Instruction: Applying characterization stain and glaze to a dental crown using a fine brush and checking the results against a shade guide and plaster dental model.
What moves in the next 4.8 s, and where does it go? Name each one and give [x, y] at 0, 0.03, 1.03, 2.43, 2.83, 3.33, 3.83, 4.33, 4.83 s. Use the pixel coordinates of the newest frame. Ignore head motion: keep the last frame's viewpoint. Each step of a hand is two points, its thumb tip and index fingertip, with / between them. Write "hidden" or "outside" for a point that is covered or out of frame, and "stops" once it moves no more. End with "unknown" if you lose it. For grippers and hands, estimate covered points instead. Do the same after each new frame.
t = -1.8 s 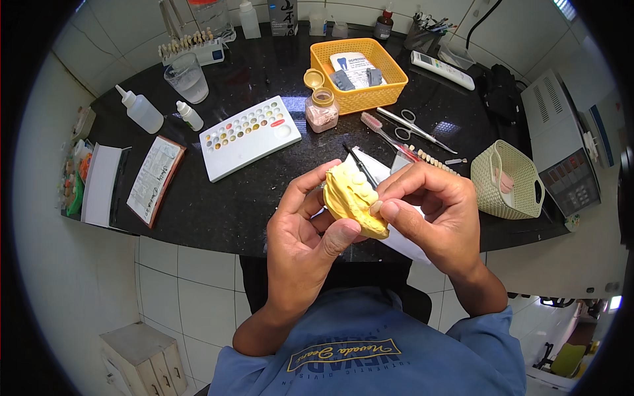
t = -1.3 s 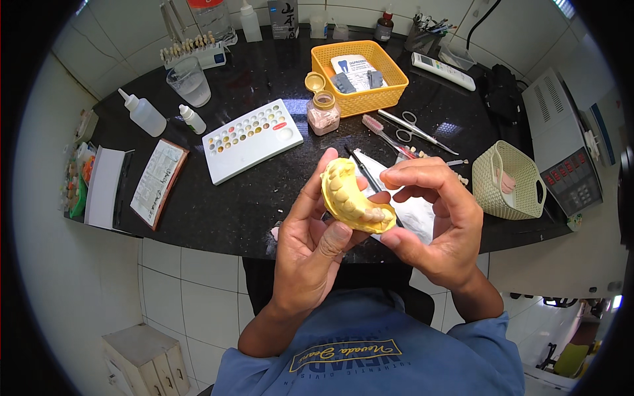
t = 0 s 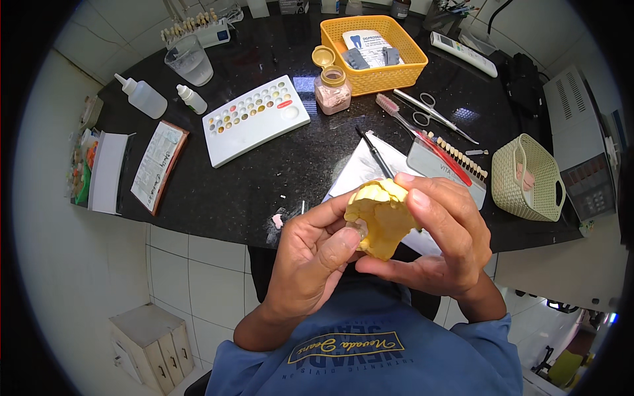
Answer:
yellow plaster dental model: [381, 215] [381, 215] [365, 192] [333, 199] [329, 199] [258, 202] [206, 204] [249, 210] [354, 180]
small tooth-colored dental crown: [358, 228] [357, 228] [365, 224] [320, 220] [318, 225] [253, 226] [203, 226] [239, 232] [344, 202]
black fine-tipped brush: [381, 163] [381, 163] [381, 163] [388, 168] [434, 177] [335, 29] [185, 7] outside [430, 192]
left hand: [350, 233]/[372, 189] [350, 232]/[372, 188] [347, 216]/[340, 153] [312, 221]/[317, 168] [318, 229]/[308, 161] [249, 227]/[244, 177] [193, 225]/[203, 185] [232, 228]/[243, 185] [346, 204]/[343, 168]
right hand: [368, 255]/[408, 192] [367, 254]/[407, 193] [371, 259]/[408, 157] [408, 187]/[401, 170] [423, 200]/[431, 166] [331, 31]/[330, 19] [175, 29]/[188, 18] [333, 15]/[363, 5] [419, 188]/[420, 176]

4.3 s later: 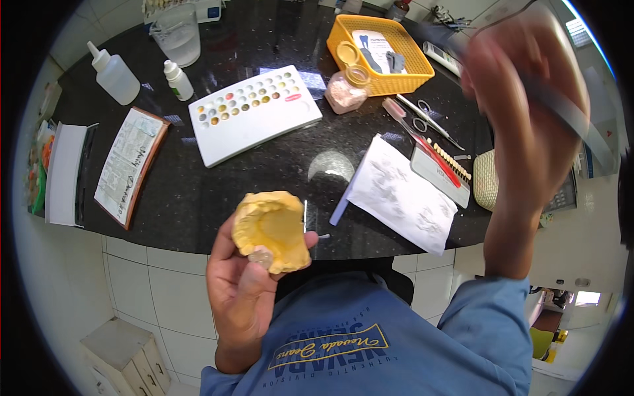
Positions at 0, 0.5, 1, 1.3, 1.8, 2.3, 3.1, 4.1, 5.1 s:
yellow plaster dental model: [270, 231] [377, 194] [380, 213] [387, 214] [395, 224] stops
small tooth-colored dental crown: [261, 257] [369, 216] [373, 236] [380, 239] [376, 239] stops
black fine-tipped brush: [540, 91] [434, 203] [450, 242] [440, 246] [439, 241] [437, 244] stops
left hand: [259, 256]/[252, 200] [381, 220]/[358, 179] [379, 231]/[352, 186] [387, 240]/[357, 191] [376, 239]/[374, 205] [380, 236]/[374, 209] [387, 238]/[376, 209] [382, 237]/[376, 209] [380, 240]/[370, 207]
right hand: [461, 54]/[470, 49] [424, 198]/[428, 188] [429, 248]/[441, 227] [417, 250]/[428, 234] [424, 247]/[433, 231] [427, 252]/[434, 234] [428, 250]/[431, 235] [426, 253]/[431, 237] [424, 255]/[433, 239]

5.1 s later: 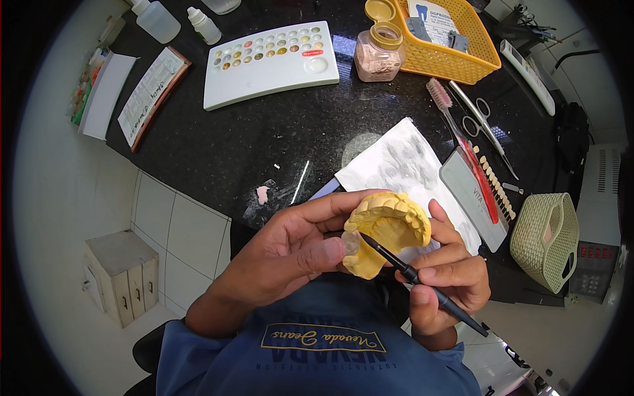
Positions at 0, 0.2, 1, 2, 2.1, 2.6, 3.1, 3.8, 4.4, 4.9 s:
yellow plaster dental model: [384, 230] [384, 230] [318, 193] [354, 199] [358, 200] [376, 202] [386, 203] [376, 193] [387, 196] [388, 208]
small tooth-colored dental crown: [351, 243] [349, 243] [301, 221] [342, 239] [346, 239] [364, 239] [374, 239] [368, 224] [408, 228] [416, 232]
black fine-tipped brush: [423, 283] [421, 283] [454, 236] [431, 256] [433, 258] [437, 253] [443, 254] [458, 267] [471, 283] [487, 280]
stained white paper tissue: [404, 173] [404, 173] [404, 173] [387, 206] [391, 207] [393, 210] [401, 211] [429, 181] stops
left hand: [347, 242]/[371, 198] [348, 239]/[370, 193] [302, 225]/[304, 155] [346, 249]/[334, 168] unknown
right hand: [407, 286]/[427, 271] [408, 289]/[425, 270] [401, 237]/[419, 198] [371, 239]/[367, 218] [371, 241]/[369, 219] [374, 237]/[378, 220] [380, 237]/[385, 221] [372, 264]/[406, 230] [408, 253]/[442, 207] [440, 243]/[453, 220]

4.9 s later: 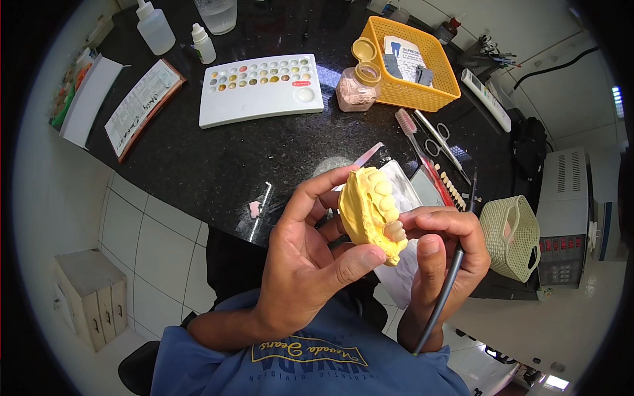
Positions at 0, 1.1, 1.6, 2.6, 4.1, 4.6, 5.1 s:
black fine-tipped brush: [456, 262] [444, 253] stops
right hand: [414, 238]/[422, 220] [393, 232]/[404, 218] stops

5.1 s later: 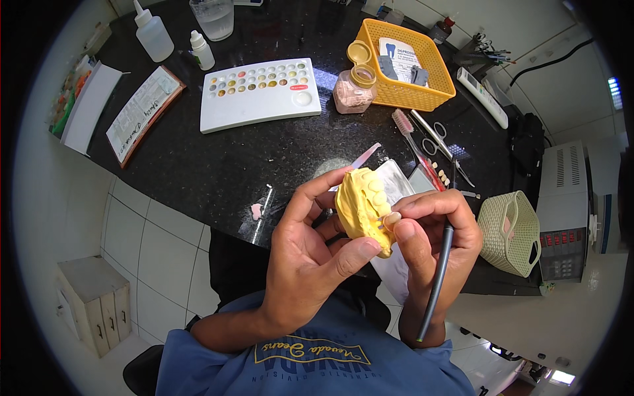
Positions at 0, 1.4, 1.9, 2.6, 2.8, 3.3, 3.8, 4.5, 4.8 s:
yellow plaster dental model: [364, 210] [329, 169] [325, 164] stops
small tooth-colored dental crown: [391, 219] [431, 242] [420, 226] [415, 234] [412, 238] [408, 247] [409, 246] [407, 243] [375, 242]
black fine-tipped brush: [446, 247] [468, 264] [450, 243] [441, 238] [441, 236] [437, 235] [441, 237] stops
left hand: [377, 244]/[343, 170] [336, 199]/[324, 150] [414, 255]/[411, 210] [399, 242]/[411, 218] [391, 247]/[412, 224] [389, 259]/[408, 233] [396, 259]/[409, 235] [403, 256]/[409, 232] [374, 257]/[372, 231]
right hand: [397, 225]/[410, 209] [433, 249]/[451, 235] [435, 224]/[422, 222] [429, 219]/[415, 226] [429, 226]/[416, 228] [424, 230]/[413, 227] [428, 231]/[417, 227] [420, 228]/[412, 225] [470, 222]/[423, 227]

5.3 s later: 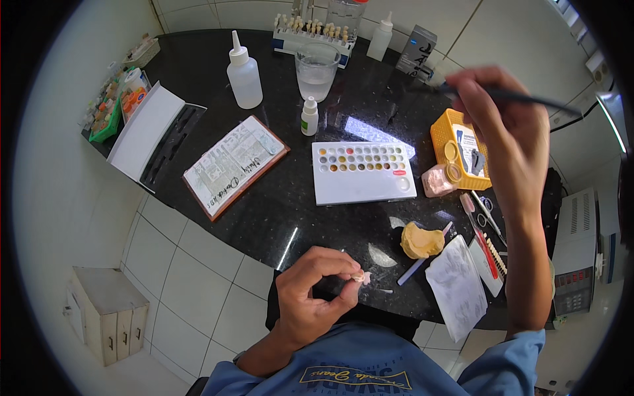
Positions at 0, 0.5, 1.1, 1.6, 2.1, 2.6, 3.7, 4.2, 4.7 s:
small tooth-colored dental crown: [360, 278] [363, 280] [418, 312] stops
black fine-tipped brush: [500, 94] [335, 31] [489, 297] [467, 333] [460, 333] [459, 333] [460, 333] [459, 333] hidden
left hand: [355, 279]/[354, 270] [352, 289]/[354, 278] [406, 314]/[415, 306] stops
right hand: [463, 89]/[455, 85] [328, 39]/[336, 37] [481, 292]/[486, 284] [459, 337]/[469, 328] [447, 339]/[459, 329] stops

